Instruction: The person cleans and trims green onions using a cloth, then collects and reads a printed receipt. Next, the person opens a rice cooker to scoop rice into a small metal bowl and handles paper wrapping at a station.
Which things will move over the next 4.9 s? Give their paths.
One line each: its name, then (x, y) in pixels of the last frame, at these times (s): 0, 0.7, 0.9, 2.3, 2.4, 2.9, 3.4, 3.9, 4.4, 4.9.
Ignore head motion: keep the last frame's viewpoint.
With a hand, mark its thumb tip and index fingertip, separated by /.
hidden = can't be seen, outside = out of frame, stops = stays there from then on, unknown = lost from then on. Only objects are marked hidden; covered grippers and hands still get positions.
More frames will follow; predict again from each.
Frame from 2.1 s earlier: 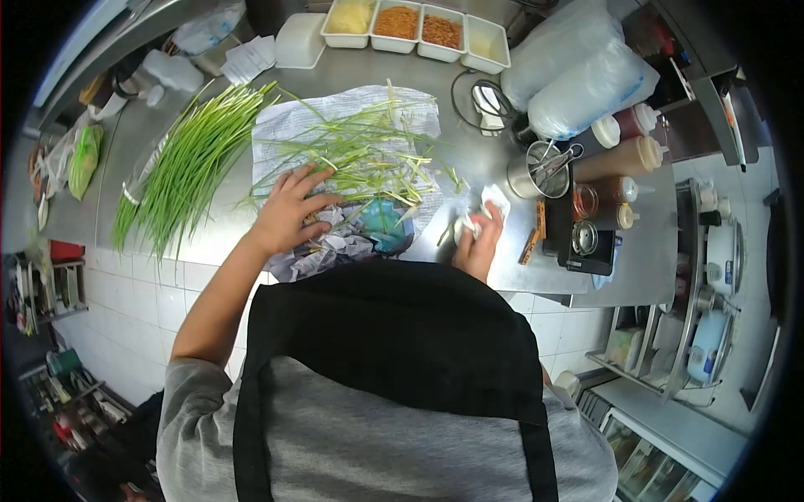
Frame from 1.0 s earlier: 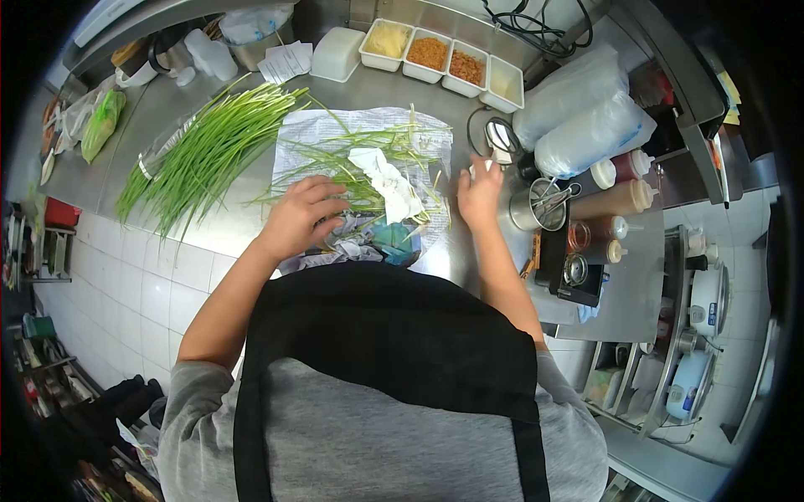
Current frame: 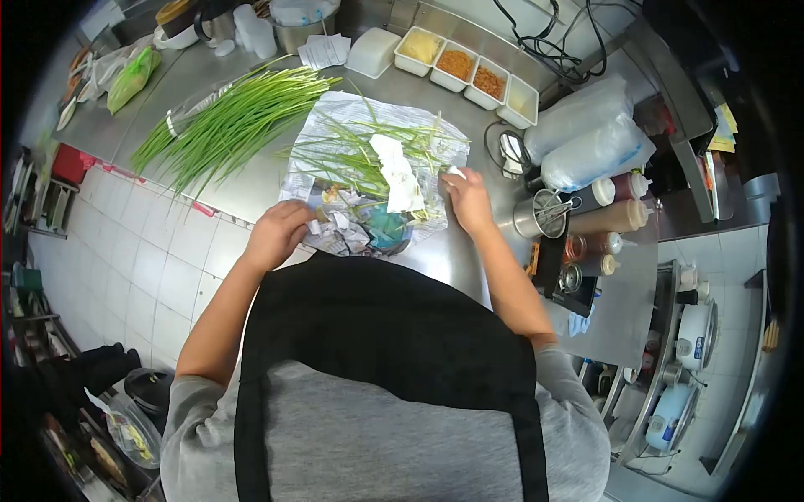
small white tissue wad: (454, 174) (386, 190) hidden hidden hidden hidden hidden hidden hidden hidden
newspaper sheet: (374, 178) (367, 186) (379, 158) (385, 138) stops
left hand: (303, 230)/(312, 216) (315, 229)/(330, 214) (334, 157)/(342, 138) (363, 144)/(376, 103) (362, 137)/(374, 90) unknown
right hand: (452, 189)/(446, 177) (374, 204)/(374, 175) (361, 250)/(358, 229) unknown

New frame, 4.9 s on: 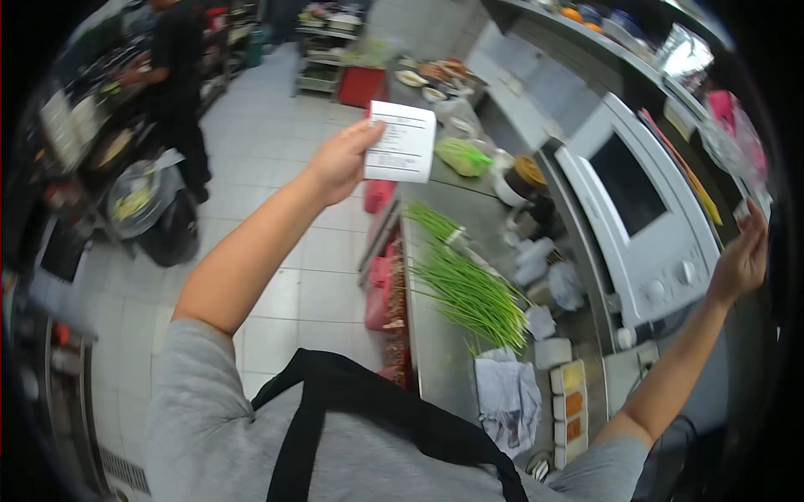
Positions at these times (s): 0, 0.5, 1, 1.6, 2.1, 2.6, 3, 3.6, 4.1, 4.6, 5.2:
printed receipt copy: (400, 142) (304, 118) (305, 116) (284, 73) (279, 36) outside outside outside hidden hidden hidden
left hand: (381, 123)/(402, 126) (286, 107)/(304, 106) (292, 114)/(294, 112) (271, 78)/(270, 77) (243, 40)/(245, 41) (221, 31)/(222, 33) (214, 27)/(213, 27) (221, 27)/(221, 27) (248, 31)/(248, 32) (259, 35)/(255, 32) (292, 157)/(299, 167)
right hand: (754, 218)/(752, 200) (475, 160)/(476, 142) (309, 125)/(313, 120) (297, 69)/(291, 64) (291, 37)/(286, 34) outside outside outside (199, 71)/(196, 72) (216, 98)/(214, 100) (134, 137)/(133, 140)

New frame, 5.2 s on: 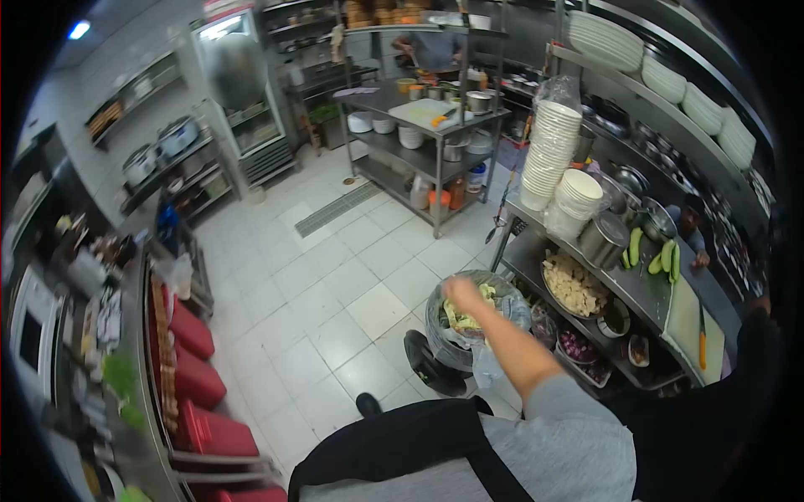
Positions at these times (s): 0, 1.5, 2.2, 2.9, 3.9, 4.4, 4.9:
white paper bowl: hidden hidden hidden (212, 160) (165, 162) (149, 169) (150, 171)
left hand: (304, 482)/(295, 479) (273, 285)/(273, 286) (230, 281)/(227, 283) (192, 186)/(187, 190) (162, 163)/(162, 169) (147, 169)/(147, 175) (147, 172)/(146, 178)
right hand: (443, 290)/(449, 291) (562, 27)/(570, 30) (335, 199)/(339, 198) (217, 161)/(216, 159) (171, 150)/(170, 149) (169, 122)/(169, 118) (169, 117)/(168, 115)

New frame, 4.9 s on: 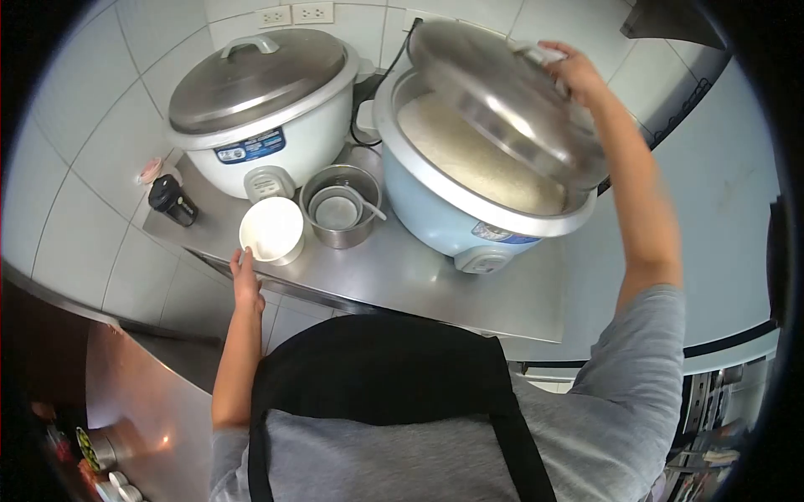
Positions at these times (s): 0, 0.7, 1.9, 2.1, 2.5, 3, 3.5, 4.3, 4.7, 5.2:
steel rice cooker lid: (505, 103) (386, 36) (264, 53) stops
black tumbler: (173, 201) (173, 201) (172, 175) (177, 154) (177, 149) (172, 155) stops
jar with pink lid: (155, 174) (155, 174) (155, 174) (155, 174) (155, 174) (154, 178) (158, 164) (148, 165) (144, 165) (160, 158)
small steel pot: (340, 207) (340, 207) (340, 207) (340, 207) (340, 207) (355, 197) (250, 191) (144, 202) stops
small metal bowl: (335, 208) (335, 208) (335, 208) (335, 208) (335, 208) (343, 202) (239, 187) (145, 210) stops
white plastic rice paddle: (368, 205) (368, 205) (368, 205) (368, 205) (368, 205) (372, 199) (274, 152) (157, 188) stops
left hand: (248, 248)/(240, 250) (189, 257)/(187, 259) (188, 180)/(162, 181) (195, 158)/(167, 161) (195, 156)/(166, 159) (161, 183)/(129, 179) (164, 172)/(140, 168) (135, 222)/(137, 228) stops
right hand: (544, 64)/(537, 44) outside (249, 16)/(249, 4) (287, 38)/(291, 35) (324, 230)/(331, 250) (352, 226)/(343, 233) (241, 197)/(250, 211) (150, 212)/(152, 218) (142, 169)/(140, 154) (159, 169)/(158, 142)

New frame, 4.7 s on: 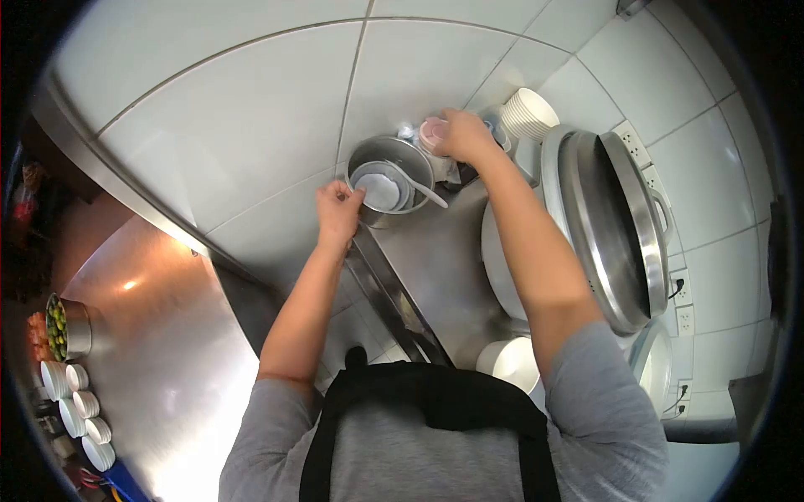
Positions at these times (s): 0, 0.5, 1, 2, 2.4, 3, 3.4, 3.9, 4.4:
black tumbler: (462, 173) (462, 173) (462, 174) (488, 196) stops
small steel pot: (389, 182) (389, 181) (395, 179) (406, 186) stops
small metal bowl: (379, 188) (380, 188) (384, 183) (409, 182) (403, 179) stops
white plastic rice paddle: (421, 188) (423, 188) (426, 187) (433, 157) (454, 148) (440, 169) (428, 168) (431, 168) (438, 159)
left hand: (363, 188)/(352, 200) (363, 188)/(352, 200) (371, 182)/(361, 195) (403, 156)/(402, 155) (401, 151)/(402, 148) (402, 160)/(406, 159) (392, 163)/(396, 157) (392, 162)/(389, 156) (386, 166)/(391, 150)
right hand: (436, 148)/(443, 120) (437, 156)/(452, 116) (472, 177)/(477, 149) (449, 155)/(443, 151) (481, 158)/(475, 155) (468, 189)/(464, 180) (458, 198)/(454, 192) (463, 187)/(457, 182) (469, 177)/(467, 170)

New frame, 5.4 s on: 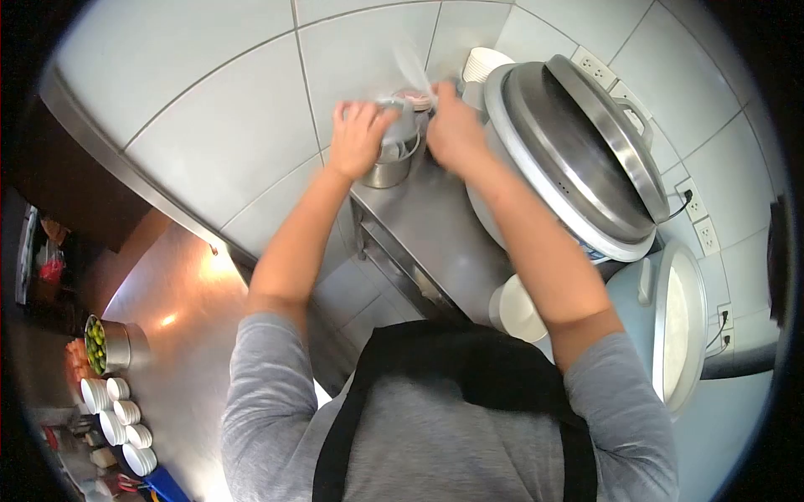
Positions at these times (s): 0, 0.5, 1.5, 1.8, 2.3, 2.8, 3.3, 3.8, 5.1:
small metal bowl: (393, 125) (371, 119) (464, 308) (587, 357) (590, 333) (634, 308) (642, 306) (707, 318) (717, 302)
white plastic rice paddle: (413, 72) (581, 188) (688, 349) (701, 354) (700, 308) (689, 341) (683, 344) (662, 357) (716, 340)
left hand: (376, 129)/(395, 111) (348, 139)/(373, 116) (455, 335)/(454, 285) (583, 361)/(591, 340) (583, 327)/(593, 314) (630, 292)/(641, 284) (642, 288)/(649, 284) (727, 301)/(713, 297) (730, 282)/(724, 294)
right hand: (437, 114)/(438, 97) (698, 140)/(704, 96) (694, 365)/(693, 359) (710, 366)/(707, 359) (712, 315)/(711, 311) (694, 350)/(694, 348) (692, 356)/(692, 354) (673, 364)/(672, 360) (727, 348)/(727, 334)

